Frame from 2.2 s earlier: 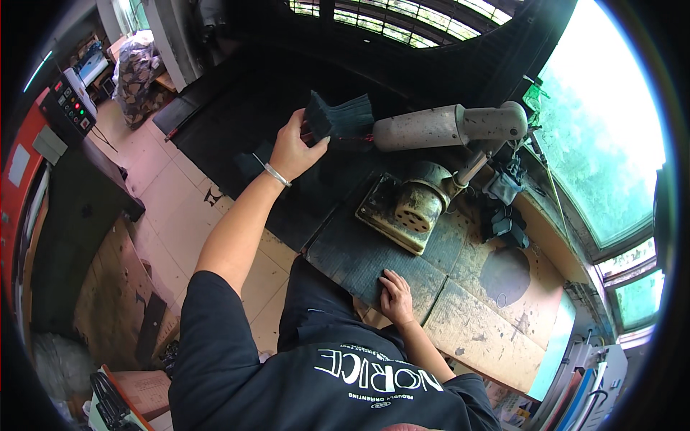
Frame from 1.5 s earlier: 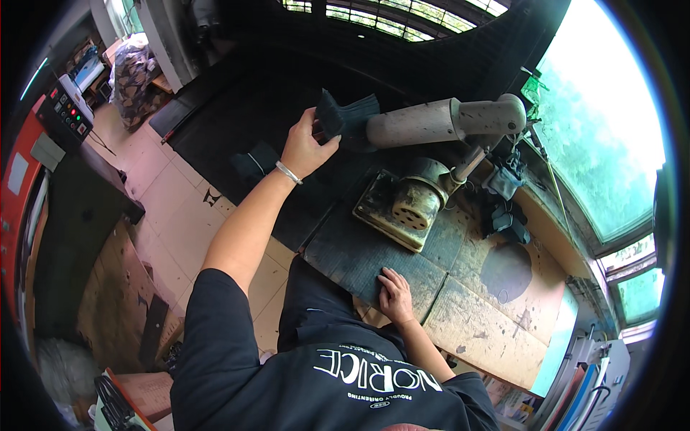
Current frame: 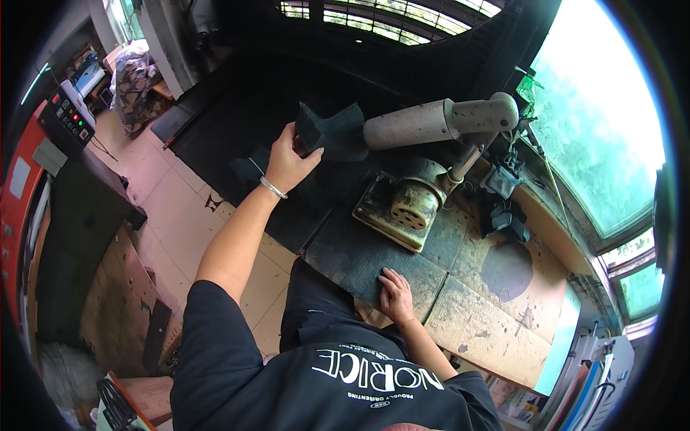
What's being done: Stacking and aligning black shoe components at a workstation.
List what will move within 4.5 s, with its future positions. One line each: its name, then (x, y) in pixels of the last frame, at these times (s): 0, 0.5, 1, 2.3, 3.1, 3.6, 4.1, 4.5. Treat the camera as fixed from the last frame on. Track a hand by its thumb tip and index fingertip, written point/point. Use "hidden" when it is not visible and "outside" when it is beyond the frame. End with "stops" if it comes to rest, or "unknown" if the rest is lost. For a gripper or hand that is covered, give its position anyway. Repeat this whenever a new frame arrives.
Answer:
stack of black shoe pieces: (331, 131) (343, 131) (355, 127) (345, 143) (348, 144) (334, 150) (343, 149) (358, 144)
left hand: (322, 150)/(310, 127) (336, 148)/(326, 126) (354, 145)/(345, 122) (336, 156)/(327, 134) (343, 154)/(336, 135) (325, 164)/(316, 141) (335, 161)/(328, 141) (356, 156)/(350, 136)

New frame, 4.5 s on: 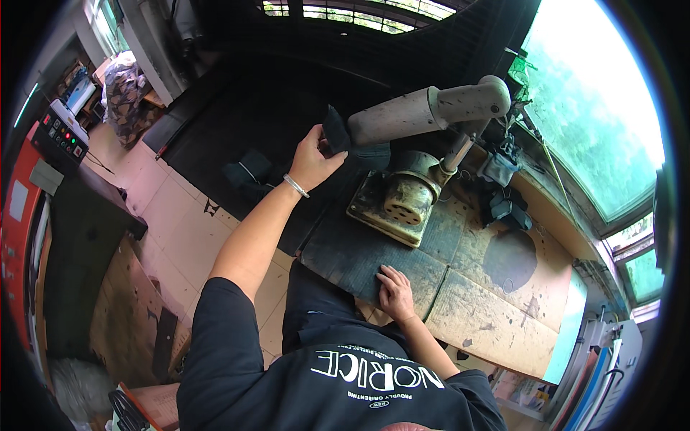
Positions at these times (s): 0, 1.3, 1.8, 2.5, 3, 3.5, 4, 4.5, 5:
stack of black shoe pieces: (345, 140) (327, 157) (350, 148) (328, 156) (316, 161) (341, 148) (325, 151) (347, 146) (315, 182)
left hand: (344, 153)/(336, 133) (316, 170)/(310, 146) (342, 161)/(337, 137) (314, 170)/(308, 144) (301, 179)/(295, 152) (332, 160)/(326, 135) (313, 165)/(306, 139) (338, 158)/(332, 134) (295, 198)/(291, 176)

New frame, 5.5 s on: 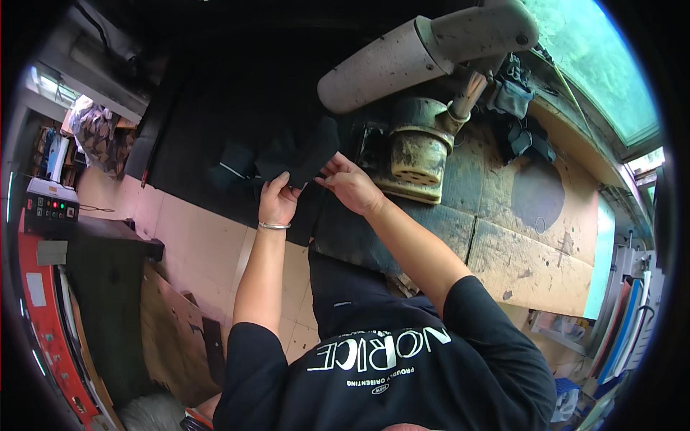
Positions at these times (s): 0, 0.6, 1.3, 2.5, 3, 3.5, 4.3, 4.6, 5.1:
stack of black shoe pieces: (299, 154) (294, 114) (297, 121) (298, 139) (296, 148) (301, 144) (298, 111) (302, 125) (300, 136)
left hand: (282, 174)/(285, 165) (275, 129)/(279, 125) (280, 138)/(280, 130) (278, 156)/(277, 147) (275, 166)/(277, 156) (280, 163)/(284, 149) (279, 127)/(282, 122) (282, 141)/(284, 135) (280, 151)/(280, 143)
right hand: (327, 185)/(312, 149) (321, 136)/(320, 116) (327, 144)/(322, 121) (326, 162)/(318, 130) (324, 167)/(318, 129) (331, 166)/(327, 123) (329, 132)/(330, 111) (334, 143)/(328, 115) (333, 155)/(327, 118)

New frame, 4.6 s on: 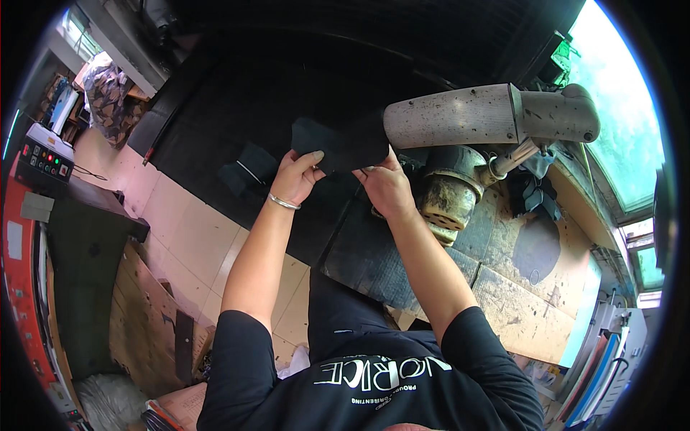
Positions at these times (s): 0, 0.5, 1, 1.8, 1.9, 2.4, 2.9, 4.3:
stack of black shoe pieces: (341, 142) (338, 154) (351, 214) (387, 255) (386, 254) (366, 249) (361, 223) (395, 144)
left hand: (315, 154)/(319, 149) (312, 165)/(314, 156) (318, 221)/(324, 208) (373, 268)/(376, 239) (373, 267)/(374, 238) (370, 268)/(375, 248) (380, 249)/(383, 238) (403, 158)/(410, 144)
right hand: (369, 169)/(369, 139) (367, 182)/(369, 143) (418, 215)/(395, 196) (406, 278)/(414, 250) (409, 276)/(416, 246) (393, 286)/(396, 260) (395, 251)/(409, 228) (407, 283)/(403, 274)

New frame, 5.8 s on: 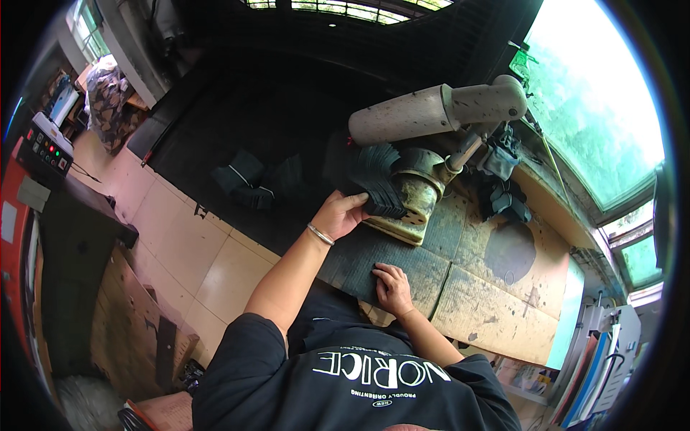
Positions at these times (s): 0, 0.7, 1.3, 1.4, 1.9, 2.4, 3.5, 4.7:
stack of black shoe pieces: (361, 172) (357, 147) (354, 148) (355, 150) (354, 168) (348, 152) (345, 168) (338, 157)
left hand: (362, 193)/(371, 185) (362, 164)/(368, 156) (359, 167)/(365, 156) (358, 171)/(365, 158) (355, 191)/(363, 180) (352, 174)/(360, 161) (345, 194)/(355, 181) (345, 182)/(349, 168)

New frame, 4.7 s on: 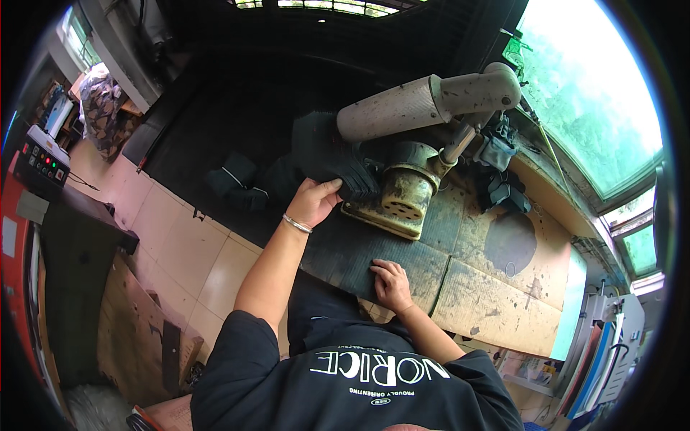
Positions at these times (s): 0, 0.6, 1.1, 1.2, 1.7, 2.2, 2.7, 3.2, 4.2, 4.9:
stack of black shoe pieces: (329, 155) (325, 151) (325, 141) (325, 146) (329, 177) (323, 164) (328, 137) (330, 142) (327, 136) (327, 155)
left hand: (336, 180)/(341, 165) (330, 177)/(337, 167) (329, 165)/(335, 154) (326, 172)/(333, 159) (333, 202)/(341, 193) (333, 188)/(339, 185) (308, 150)/(311, 128) (311, 157)/(316, 134) (306, 153)/(310, 131) (303, 172)/(307, 145)

